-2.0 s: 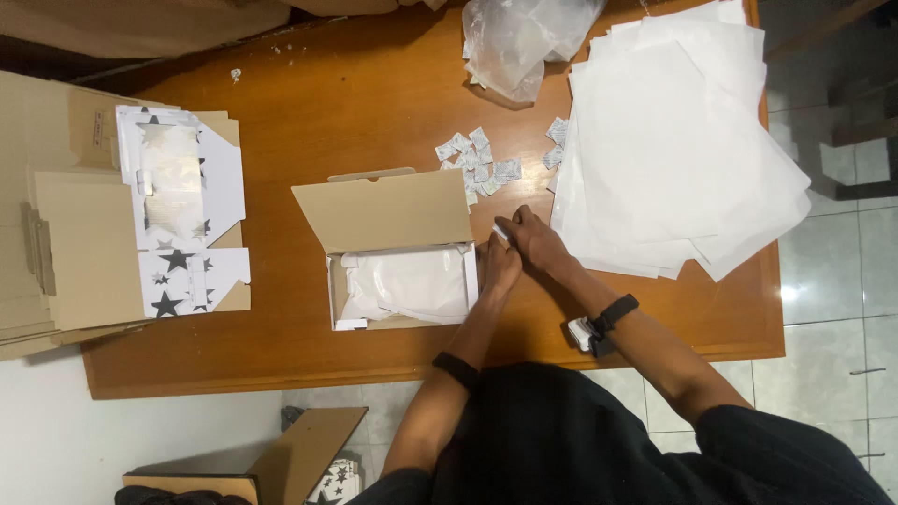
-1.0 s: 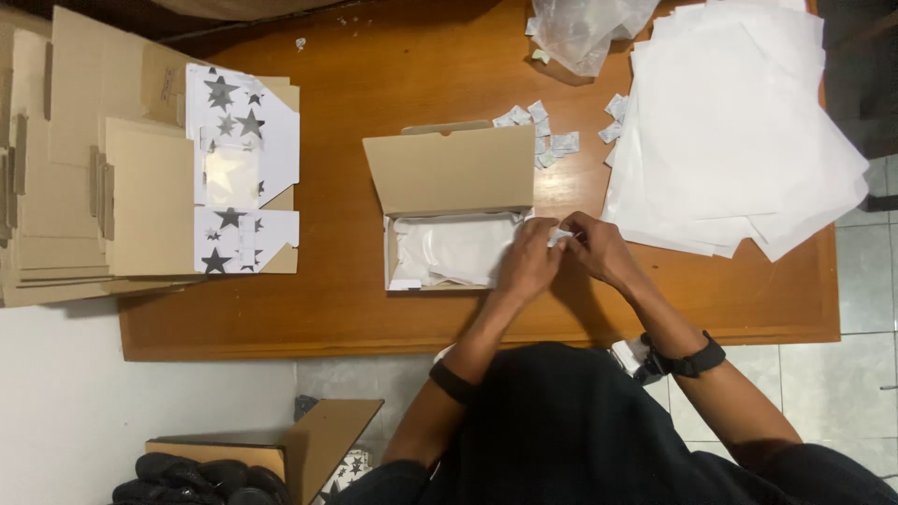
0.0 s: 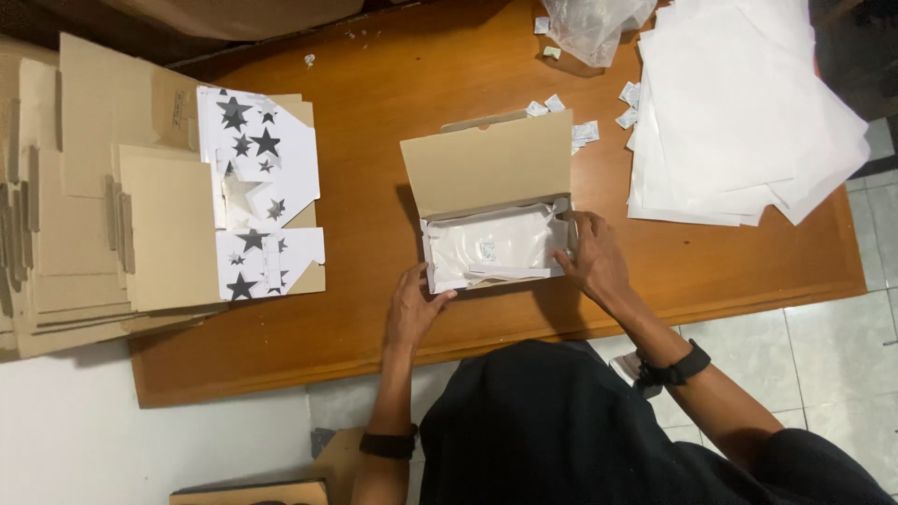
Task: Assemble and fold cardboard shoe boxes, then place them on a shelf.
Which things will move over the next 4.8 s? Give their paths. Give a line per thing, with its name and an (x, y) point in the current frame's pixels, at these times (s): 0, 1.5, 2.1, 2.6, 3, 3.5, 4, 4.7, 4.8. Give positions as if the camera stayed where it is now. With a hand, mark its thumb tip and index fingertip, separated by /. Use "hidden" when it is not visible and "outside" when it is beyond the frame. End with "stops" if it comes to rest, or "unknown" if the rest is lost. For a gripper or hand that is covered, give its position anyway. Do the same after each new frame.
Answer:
left hand: (455, 292)/(424, 265) (420, 180)/(394, 173) (445, 245)/(433, 237) (485, 273)/(482, 255) (471, 276)/(486, 267) (485, 284)/(492, 270) (492, 278)/(492, 275) (531, 286)/(522, 282) (546, 289)/(524, 276)
right hand: (554, 253)/(569, 214) (551, 168)/(582, 122) (569, 205)/(576, 203) (524, 271)/(518, 246) (541, 272)/(515, 259) (524, 288)/(510, 271) (529, 278)/(511, 265) (569, 203)/(555, 162) (563, 202)/(547, 160)

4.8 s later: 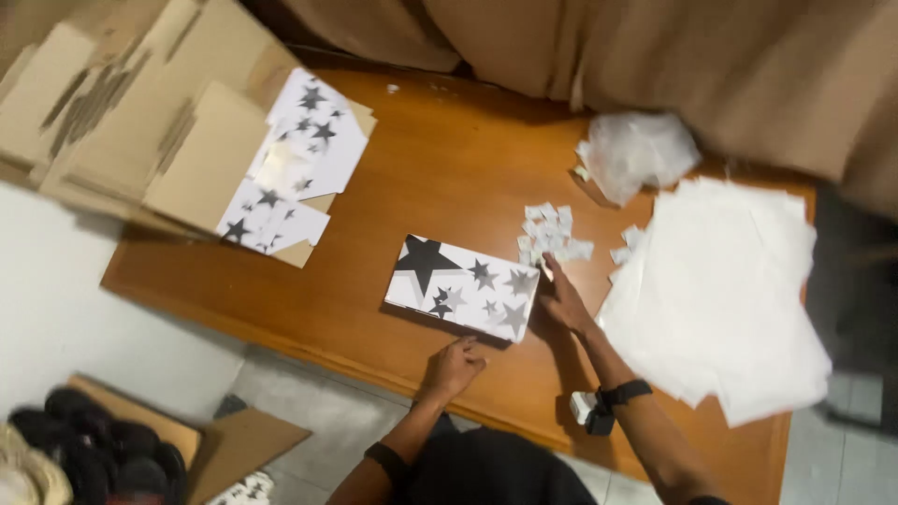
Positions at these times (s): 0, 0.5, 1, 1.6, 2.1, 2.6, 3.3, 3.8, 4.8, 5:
star-patterned shoe box with tissue lining: (462, 288) (447, 303) (279, 436) outside hidden hidden hidden hidden hidden hidden
left hand: (486, 359)/(476, 339) (493, 369)/(445, 338) outside outside unknown
right hand: (543, 297)/(547, 255) (510, 336)/(500, 289) (369, 472)/(340, 418) outside unknown

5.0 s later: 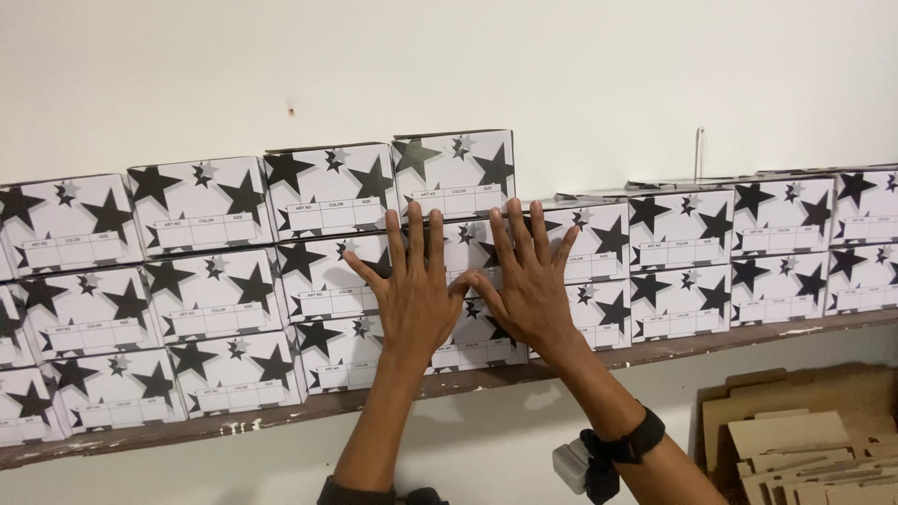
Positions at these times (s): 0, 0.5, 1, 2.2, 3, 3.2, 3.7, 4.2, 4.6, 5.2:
left hand: (478, 272)/(435, 215) (483, 323)/(439, 264) outside outside outside outside outside outside outside outside
right hand: (470, 276)/(497, 214) (494, 327)/(522, 248) outside/(660, 483) outside outside outside outside outside outside outside

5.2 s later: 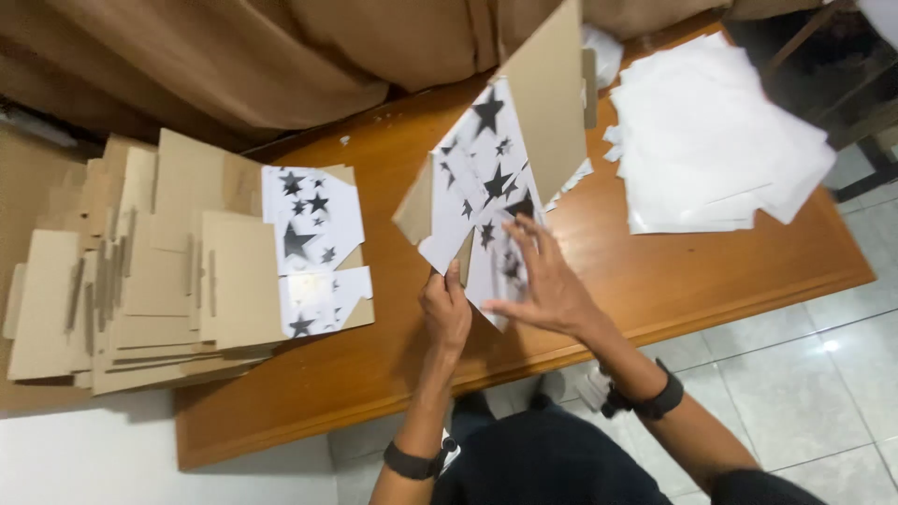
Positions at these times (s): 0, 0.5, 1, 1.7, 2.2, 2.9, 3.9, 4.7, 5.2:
star-patterned foldable shoe box: (491, 175) (564, 222) (594, 239) (498, 246) (489, 248) (493, 247) (493, 241) (494, 252) (492, 257)
left hand: (453, 263)/(456, 274) (525, 264)/(522, 255) (501, 251)/(499, 242) (456, 263)/(440, 237) (495, 283)/(459, 239) (508, 281)/(467, 240) (491, 284)/(491, 257) (490, 292)/(497, 278) (491, 296)/(498, 282)
right hand: (486, 309)/(509, 223) (626, 300)/(623, 290) (676, 203)/(674, 218) (538, 212)/(548, 225) (516, 218)/(524, 208) (495, 256)/(495, 187) (511, 256)/(513, 238) (513, 296)/(521, 286) (509, 299)/(516, 287)

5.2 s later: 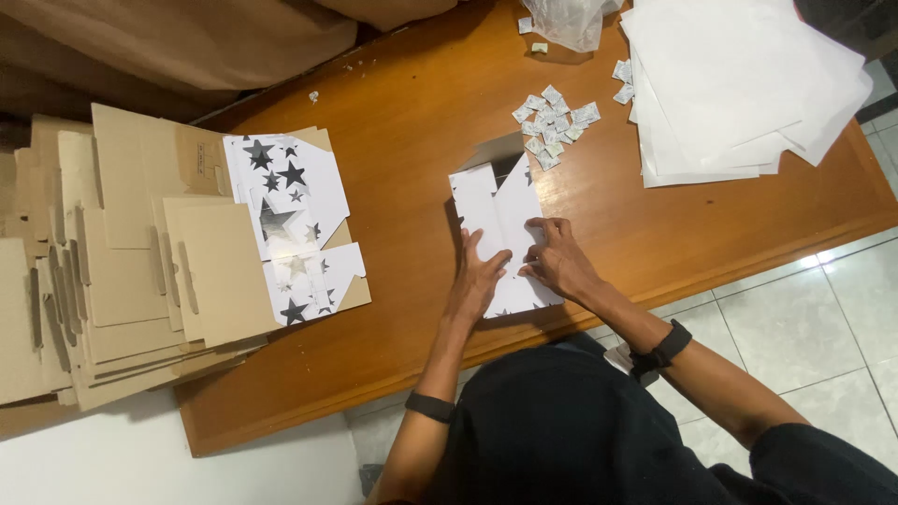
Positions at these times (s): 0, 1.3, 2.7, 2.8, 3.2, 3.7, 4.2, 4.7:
star-patterned foldable shoe box: (505, 236) (509, 238) (515, 233) (514, 232) (514, 237) (522, 234) (522, 246) (527, 217)
left hand: (504, 272)/(511, 257) (512, 227)/(481, 206) (501, 224)/(484, 208) (503, 222)/(486, 204) (505, 225)/(488, 198) (508, 223)/(499, 197) (522, 193)/(501, 162) (489, 188)/(455, 154)
right hand: (524, 274)/(530, 260) (522, 197)/(487, 188) (539, 210)/(546, 174) (535, 216)/(545, 174) (519, 238)/(525, 192) (531, 240)/(528, 199) (578, 266)/(560, 294) (585, 234)/(588, 229)

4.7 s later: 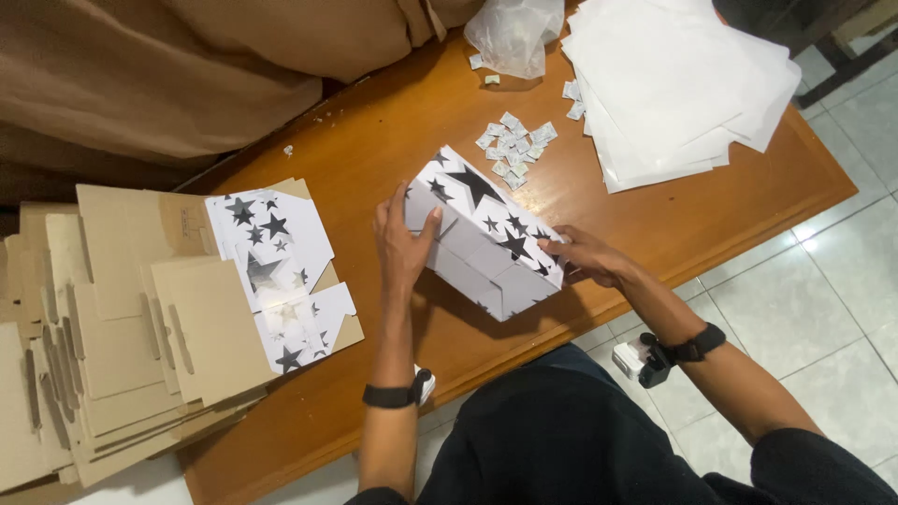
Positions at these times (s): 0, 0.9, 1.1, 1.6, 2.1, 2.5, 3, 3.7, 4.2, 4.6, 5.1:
star-patterned foldable shoe box: (481, 234) (501, 208) (507, 221) (508, 231) (500, 230) (500, 227) (512, 226) stops
white tissue paper sheet: (651, 84) (651, 84) (651, 84) (651, 84) (651, 84) (651, 84) (651, 84) (651, 84) (651, 84) (646, 91) (697, 72)
left hand: (440, 212)/(406, 186) (473, 274)/(422, 246) (479, 282)/(429, 255) (488, 297)/(438, 273) (470, 289)/(448, 270) (471, 285)/(447, 267) (526, 240)/(496, 212) (634, 162)/(604, 150) (648, 142)/(616, 138) (648, 158)/(618, 151) (715, 143)/(710, 111)
right hand: (541, 242)/(547, 238) (580, 237)/(592, 219) (588, 248)/(594, 230) (572, 264)/(588, 211) (561, 248)/(572, 203) (563, 243)/(572, 202) (617, 220)/(639, 185) (702, 146)/(714, 120) (714, 112)/(725, 88) (718, 116)/(726, 94) (735, 102)/(735, 71)

